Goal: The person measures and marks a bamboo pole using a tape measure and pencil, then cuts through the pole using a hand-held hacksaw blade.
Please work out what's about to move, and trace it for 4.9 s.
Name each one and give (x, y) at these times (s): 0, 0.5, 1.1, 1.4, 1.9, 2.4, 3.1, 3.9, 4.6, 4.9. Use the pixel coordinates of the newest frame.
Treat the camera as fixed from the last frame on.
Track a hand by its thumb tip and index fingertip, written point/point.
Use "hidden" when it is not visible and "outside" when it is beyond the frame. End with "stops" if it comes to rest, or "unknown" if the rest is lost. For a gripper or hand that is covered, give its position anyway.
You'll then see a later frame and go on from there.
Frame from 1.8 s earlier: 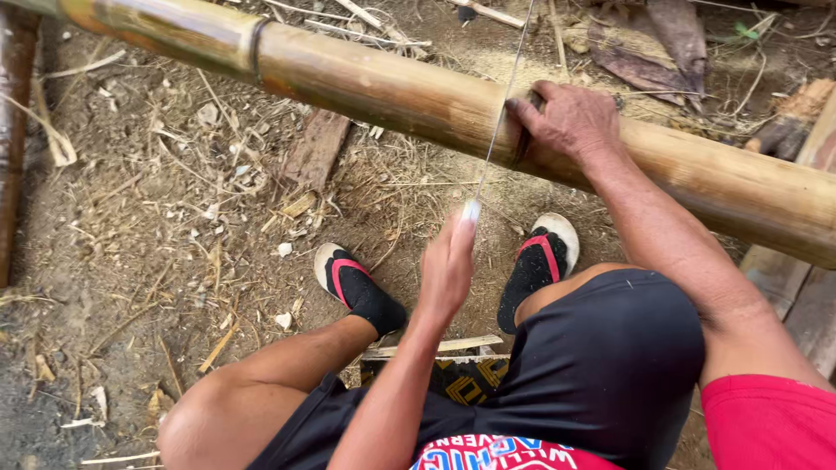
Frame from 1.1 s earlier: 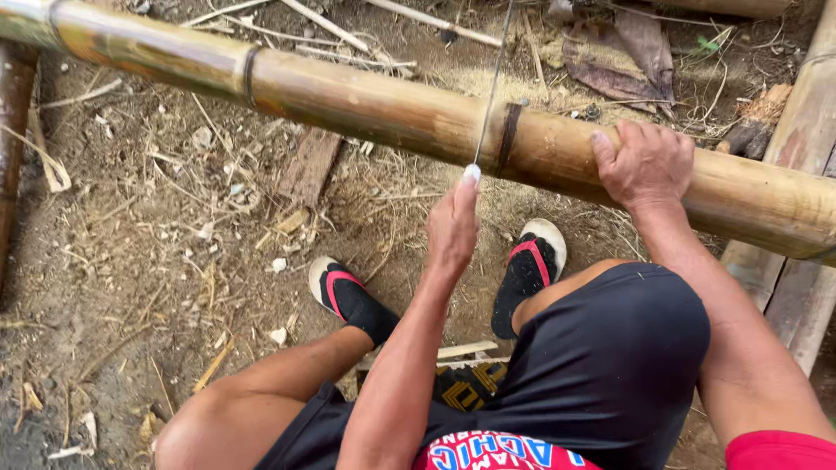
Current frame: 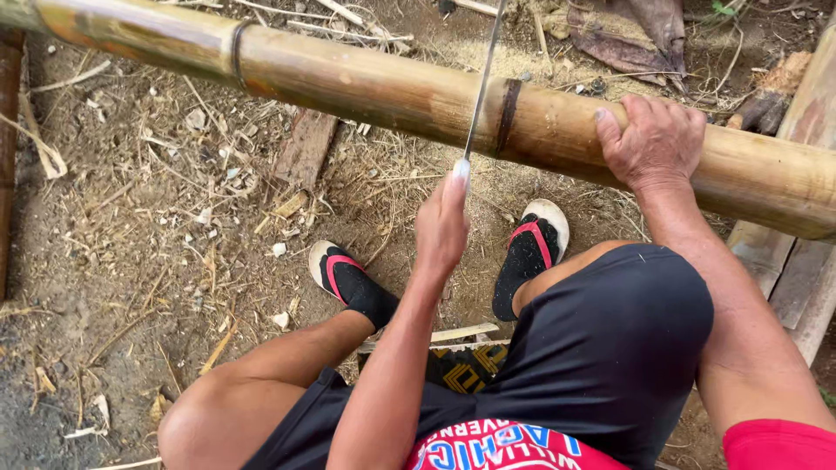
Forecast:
hand saw with white handle: (485, 81) (481, 54) (435, 258) (471, 121) (446, 232) (490, 63) (499, 53) (488, 46) (472, 45) (495, 59)
left hand: (454, 175)/(469, 187) (452, 138)/(464, 143) (402, 367)/(412, 344) (448, 214)/(444, 195) (412, 342)/(420, 325) (462, 133)/(476, 149) (468, 131)/(480, 148) (471, 124)/(473, 119) (452, 138)/(456, 125) (466, 169)/(464, 152)
right hand: (602, 115)/(629, 106) (602, 109)/(628, 101) (601, 122)/(625, 113) (601, 121)/(623, 111) (605, 124)/(625, 119) (603, 112)/(630, 105) (609, 120)/(635, 115) (613, 109)/(630, 96) (589, 111)/(619, 105) (620, 97)/(648, 96)

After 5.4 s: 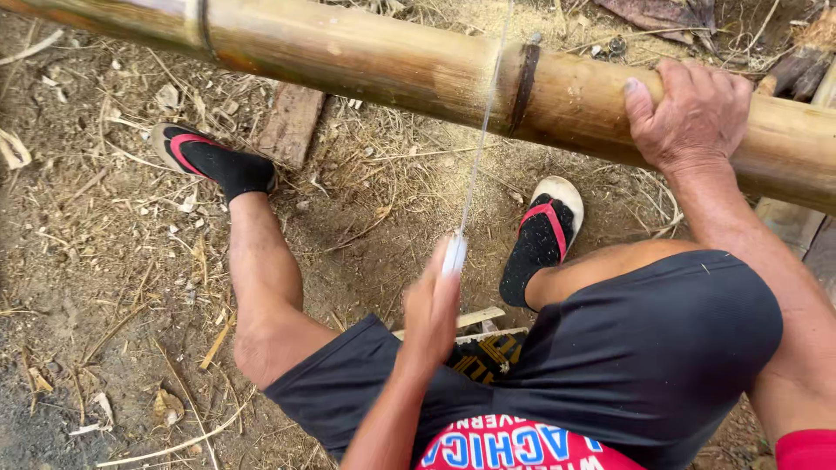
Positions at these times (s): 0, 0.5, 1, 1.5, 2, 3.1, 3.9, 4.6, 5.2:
hand saw with white handle: (481, 141) (480, 159) (517, 16) (465, 179) (471, 171) (491, 46) (490, 81) (483, 118) (449, 226)
left hand: (450, 269)/(444, 236) (442, 294)/(444, 264) (476, 128)/(488, 123) (423, 299)/(426, 270) (431, 297)/(433, 270) (460, 170)/(473, 171) (458, 207)/(456, 185) (451, 240)/(452, 228) (407, 357)/(413, 325)
right hand: (641, 97)/(666, 86) (637, 94)/(676, 89) (635, 100)/(671, 89) (636, 105)/(669, 93) (628, 103)/(664, 103) (623, 102)/(657, 93) (626, 105)/(660, 99) (632, 100)/(666, 98) (625, 98)/(663, 93)

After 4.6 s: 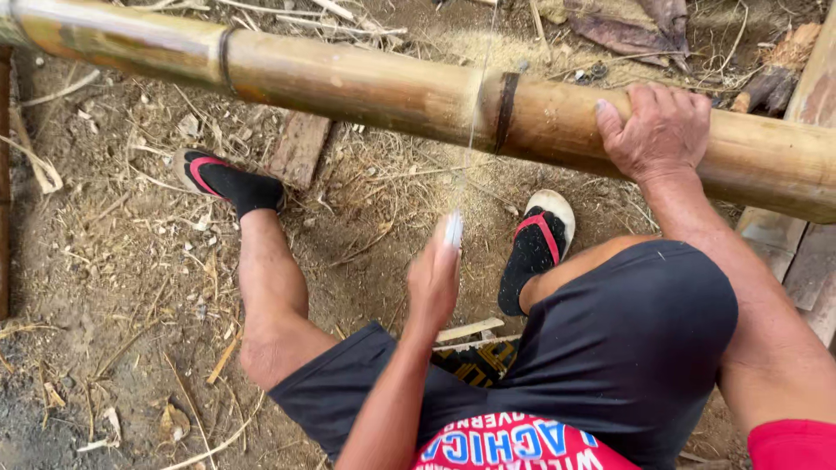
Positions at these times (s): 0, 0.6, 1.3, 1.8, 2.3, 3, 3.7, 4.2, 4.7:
hand saw with white handle: (472, 128) (444, 229) (459, 179) (500, 40) (477, 102) (471, 194) (484, 38) (479, 141) (455, 205)
left hand: (446, 242)/(448, 231) (409, 353)/(413, 325) (418, 299)/(435, 284) (461, 146)/(477, 174) (445, 220)/(454, 219) (444, 316)/(442, 288) (458, 158)/(461, 140) (448, 275)/(444, 238) (419, 333)/(420, 301)
right hand: (606, 107)/(637, 104) (599, 106)/(634, 101) (602, 112)/(635, 104) (605, 113)/(640, 108) (597, 124)/(628, 115) (623, 92)/(653, 90) (615, 92)/(649, 82) (617, 100)/(648, 90) (612, 99)/(647, 100)

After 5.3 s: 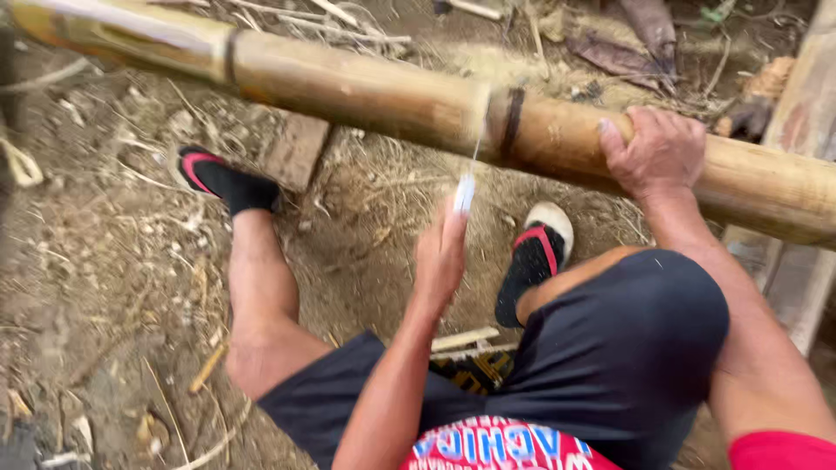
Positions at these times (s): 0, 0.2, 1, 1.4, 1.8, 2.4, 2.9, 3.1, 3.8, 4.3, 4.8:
hand saw with white handle: (486, 102) (442, 254) (428, 274) (486, 72) (443, 227) (455, 190) (493, 55) (479, 111) (497, 59) (449, 222) (463, 178)
left hand: (456, 219)/(455, 198) (409, 360)/(411, 329) (398, 379)/(401, 346) (455, 173)/(460, 170) (405, 346)/(405, 318) (419, 314)/(421, 287) (458, 144)/(475, 168) (441, 224)/(460, 242) (465, 143)/(479, 157) (415, 343)/(416, 316) (433, 302)/(432, 276)
right hand: (606, 129)/(629, 125) (600, 137)/(626, 130) (586, 140)/(613, 136) (590, 140)/(618, 137) (589, 133)/(618, 128) (593, 127)/(622, 124) (592, 136)/(621, 133) (585, 143)/(615, 133) (592, 146)/(620, 134) stops

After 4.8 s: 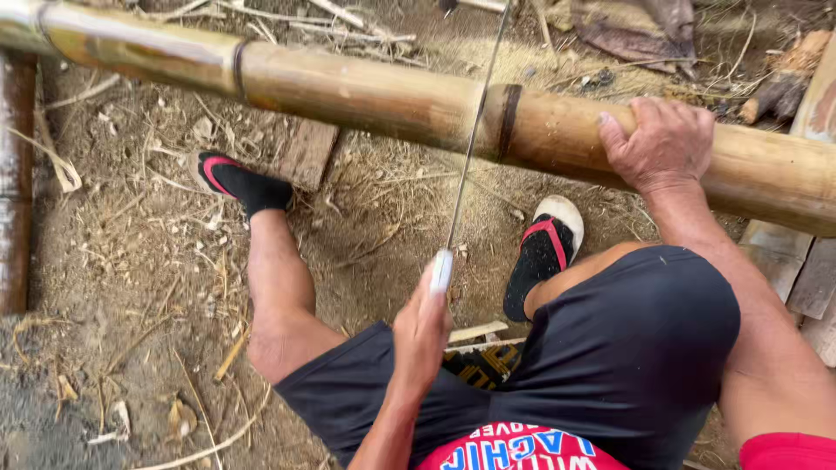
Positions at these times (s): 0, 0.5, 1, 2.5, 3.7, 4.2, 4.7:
hand saw with white handle: (466, 163) (494, 44) (453, 208) (473, 118) (471, 106) (468, 157) (450, 218)
left hand: (436, 290)/(437, 263) (464, 143)/(478, 143) (418, 336)/(423, 306) (440, 249)/(445, 236) (441, 227)/(444, 203) (438, 282)/(434, 253) (415, 346)/(417, 320)
right hand: (608, 121)/(637, 113) (610, 116)/(643, 107) (615, 114)/(640, 106) (615, 110)/(643, 102) (748, 111)/(760, 106) (739, 132)/(755, 129) (733, 141)/(749, 139)

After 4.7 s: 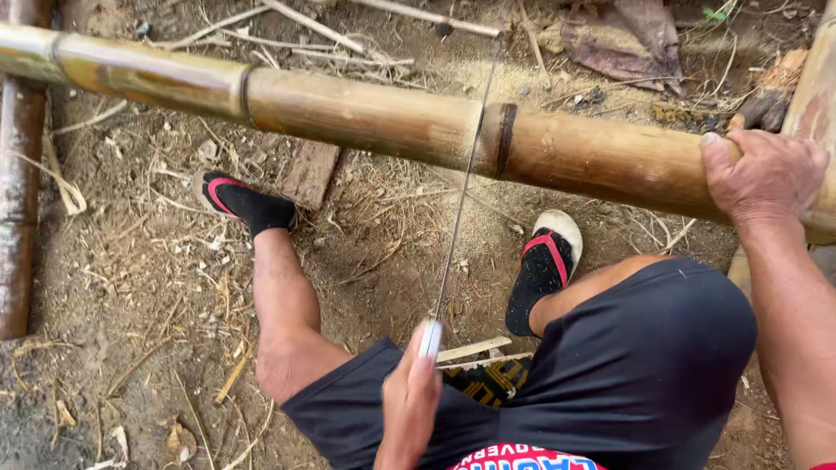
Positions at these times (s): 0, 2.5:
hand saw with white handle: (456, 232) (480, 87)
left hand: (423, 357)/(424, 332) (456, 220)/(464, 221)

